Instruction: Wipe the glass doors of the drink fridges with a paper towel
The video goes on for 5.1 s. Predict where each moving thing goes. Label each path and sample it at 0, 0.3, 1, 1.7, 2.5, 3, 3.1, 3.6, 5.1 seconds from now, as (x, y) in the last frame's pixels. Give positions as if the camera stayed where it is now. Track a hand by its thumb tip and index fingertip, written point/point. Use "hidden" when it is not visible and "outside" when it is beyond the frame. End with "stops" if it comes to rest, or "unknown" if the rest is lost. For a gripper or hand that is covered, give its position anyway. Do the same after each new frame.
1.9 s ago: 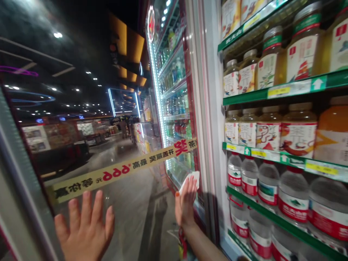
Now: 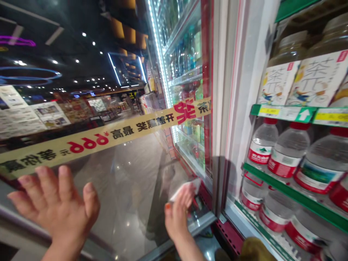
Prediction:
white paper towel: (186, 190) (205, 186) (147, 215) (196, 179) (102, 180) (95, 151) (79, 137) (183, 144) (110, 132)
right hand: (161, 205)/(172, 186) (174, 194)/(182, 178) (136, 231)/(138, 207) (170, 196)/(182, 179) (100, 196)/(78, 187) (87, 185)/(57, 167) (69, 181)/(27, 160) (169, 162)/(174, 145) (109, 154)/(94, 127)

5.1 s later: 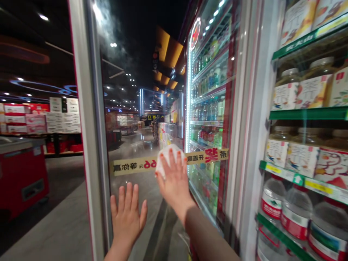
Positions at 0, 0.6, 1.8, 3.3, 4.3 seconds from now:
white paper towel: (170, 159) (206, 156) (141, 166) (178, 159) (170, 95)
left hand: (146, 200)/(137, 188) (141, 201)/(137, 188) (138, 194)/(133, 175) (171, 155)/(180, 143) (186, 116)/(185, 101)
right hand: (163, 172)/(166, 155) (194, 167)/(203, 153) (135, 188)/(132, 166) (208, 161)/(206, 150) (211, 159)/(211, 148)

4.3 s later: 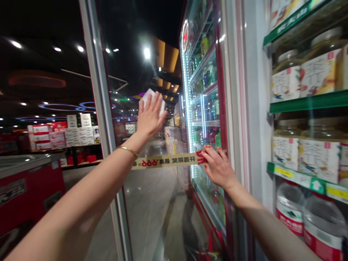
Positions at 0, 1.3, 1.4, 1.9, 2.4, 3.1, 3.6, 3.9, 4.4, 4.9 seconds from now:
white paper towel: (153, 102) (135, 110) (120, 102) (126, 189) (149, 227) (149, 178) (137, 175) (151, 194) (123, 156) (143, 161)
left hand: (173, 121)/(170, 105) (146, 122)/(145, 106) (138, 116)/(128, 100) (139, 198)/(132, 184) (154, 232)/(161, 219) (160, 187)/(157, 173) (153, 187)/(149, 172) (157, 197)/(157, 182) (146, 169)/(132, 154) (153, 173)/(147, 155)
right hand: (208, 165)/(203, 153) (207, 167)/(203, 154) (208, 166)/(204, 154) (207, 166)/(204, 154) (206, 167)/(202, 153) (208, 167)/(204, 153) (197, 170)/(189, 158) (176, 174)/(162, 165) (176, 170)/(164, 162) (184, 165)/(178, 153)

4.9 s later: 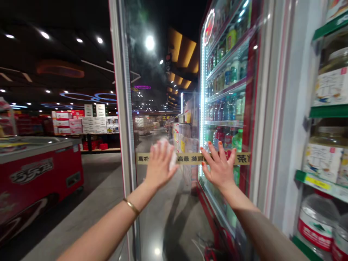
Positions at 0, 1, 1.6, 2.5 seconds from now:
white paper towel: (165, 152) (218, 131) (244, 153) (244, 169)
left hand: (174, 166)/(170, 148) (219, 147)/(232, 136) (239, 163)/(254, 151) (160, 181)/(160, 166)
right hand: (204, 162)/(201, 149) (213, 182)/(223, 173) (220, 186)/(237, 175) (217, 176)/(228, 161)

